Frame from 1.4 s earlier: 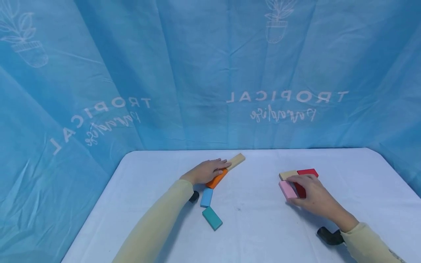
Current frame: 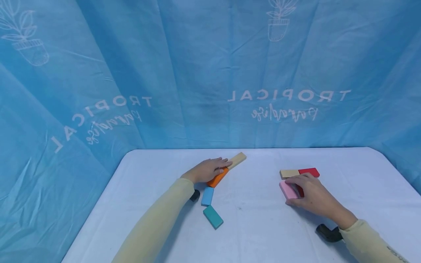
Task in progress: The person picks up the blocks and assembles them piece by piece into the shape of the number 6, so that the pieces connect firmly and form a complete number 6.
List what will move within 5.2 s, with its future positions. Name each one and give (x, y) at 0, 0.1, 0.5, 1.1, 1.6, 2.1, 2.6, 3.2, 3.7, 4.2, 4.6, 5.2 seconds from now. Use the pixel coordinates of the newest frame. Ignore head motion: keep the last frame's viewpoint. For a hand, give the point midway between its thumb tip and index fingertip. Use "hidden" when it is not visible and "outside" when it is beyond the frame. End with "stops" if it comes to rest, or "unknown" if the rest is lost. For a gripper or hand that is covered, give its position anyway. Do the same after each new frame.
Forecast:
pink rectangular block: (288, 191) (287, 191) (282, 192) (271, 198) (264, 203) (257, 209) (250, 215) (242, 224) (239, 229) (236, 231) stops
right hand: (280, 192) (279, 192) (274, 193) (264, 199) (256, 204) (249, 210) (243, 215) (233, 224) (230, 230) stops

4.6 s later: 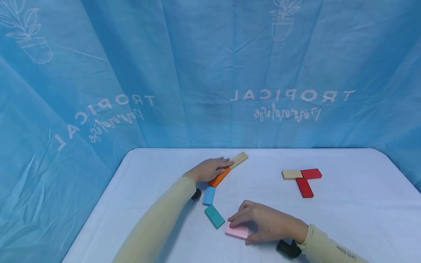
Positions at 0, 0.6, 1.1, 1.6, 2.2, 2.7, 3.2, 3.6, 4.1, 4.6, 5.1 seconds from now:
right hand: (230, 233) (231, 231) (232, 229) (233, 226) (235, 221) (254, 211) (276, 199) (289, 189) (298, 186) stops

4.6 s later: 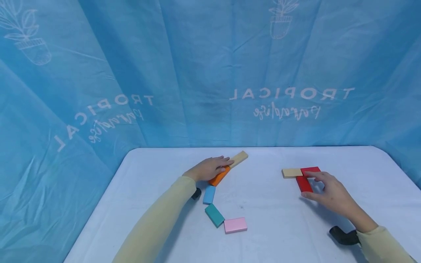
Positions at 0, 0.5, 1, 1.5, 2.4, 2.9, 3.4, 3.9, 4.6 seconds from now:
red rectangular block: (305, 185) (305, 185) (305, 185) (304, 186) (299, 188) (295, 189) (291, 191) (283, 195) (275, 202)
right hand: (298, 185) (297, 186) (297, 186) (298, 188) (294, 189) (290, 190) (284, 191) (277, 195) (268, 202)

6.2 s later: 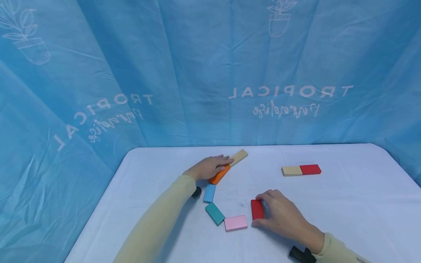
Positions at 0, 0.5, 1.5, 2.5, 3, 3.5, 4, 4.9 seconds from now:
right hand: (249, 211) (248, 214) (248, 212) (246, 210) (246, 210) (249, 207) (265, 187) (285, 168)

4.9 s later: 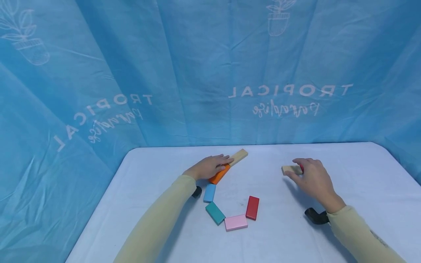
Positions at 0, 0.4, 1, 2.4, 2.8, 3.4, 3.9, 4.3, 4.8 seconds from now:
plain wooden rectangular block: (291, 169) (291, 170) (287, 170) (282, 170) (277, 170) (267, 171) (260, 174) (255, 178) (251, 181)
right hand: (285, 167) (284, 168) (280, 171) (277, 171) (271, 170) (261, 172) (254, 175) (249, 179) (245, 181)

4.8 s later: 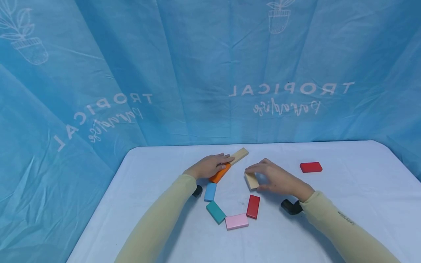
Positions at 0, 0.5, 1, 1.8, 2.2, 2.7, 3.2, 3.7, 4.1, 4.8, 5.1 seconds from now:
right hand: (246, 180) (244, 183) (242, 185) (242, 187) (242, 187) (241, 187) (241, 187) (246, 184) (263, 177) (295, 166) (302, 164)

